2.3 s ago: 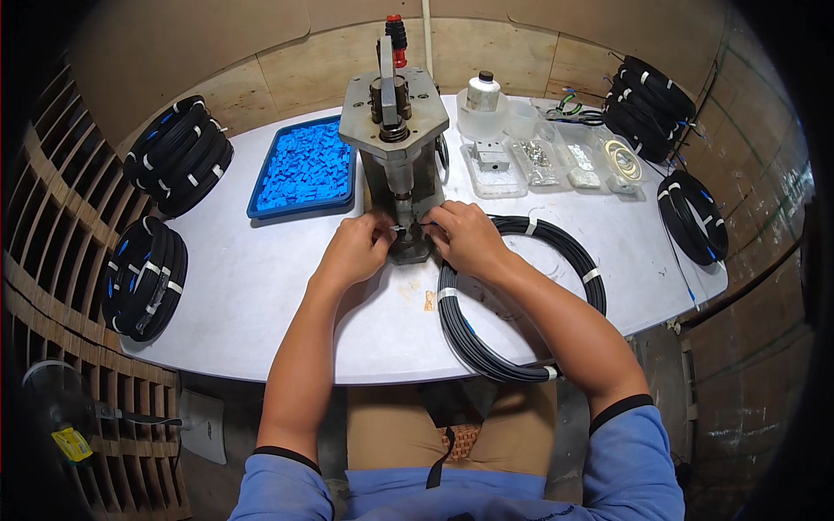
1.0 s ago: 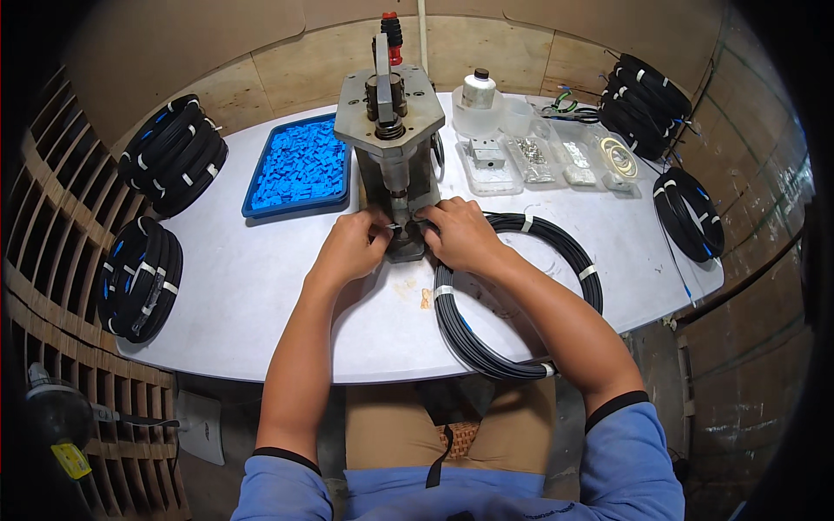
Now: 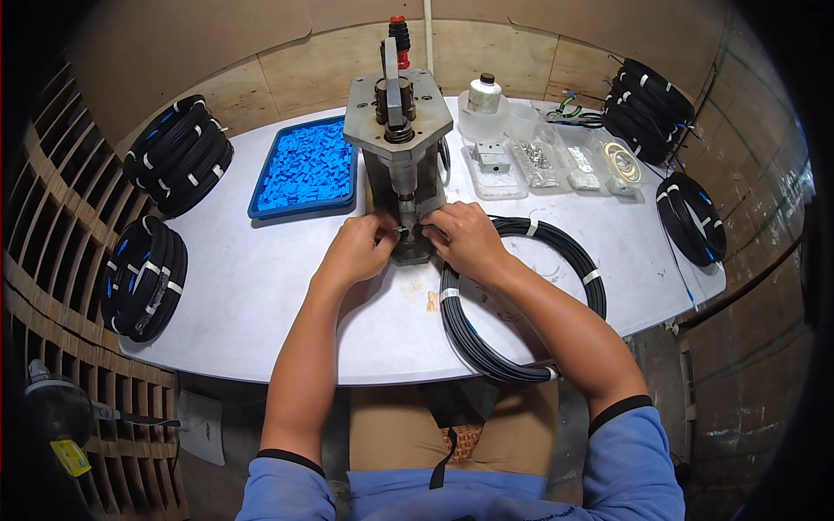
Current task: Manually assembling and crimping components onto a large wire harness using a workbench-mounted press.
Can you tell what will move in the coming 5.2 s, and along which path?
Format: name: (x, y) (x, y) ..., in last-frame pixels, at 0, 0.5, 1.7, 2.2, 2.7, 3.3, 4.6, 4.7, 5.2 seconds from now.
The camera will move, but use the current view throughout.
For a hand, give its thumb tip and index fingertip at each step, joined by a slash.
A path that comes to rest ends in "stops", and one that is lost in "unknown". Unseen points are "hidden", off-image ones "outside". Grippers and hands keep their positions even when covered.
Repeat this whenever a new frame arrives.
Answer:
right hand: (427, 235)/(426, 225) (431, 233)/(430, 226) (431, 233)/(431, 224) (431, 231)/(432, 226) (432, 233)/(431, 225) (432, 232)/(431, 224) (442, 231)/(435, 218) (441, 231)/(434, 217) (439, 231)/(440, 212)

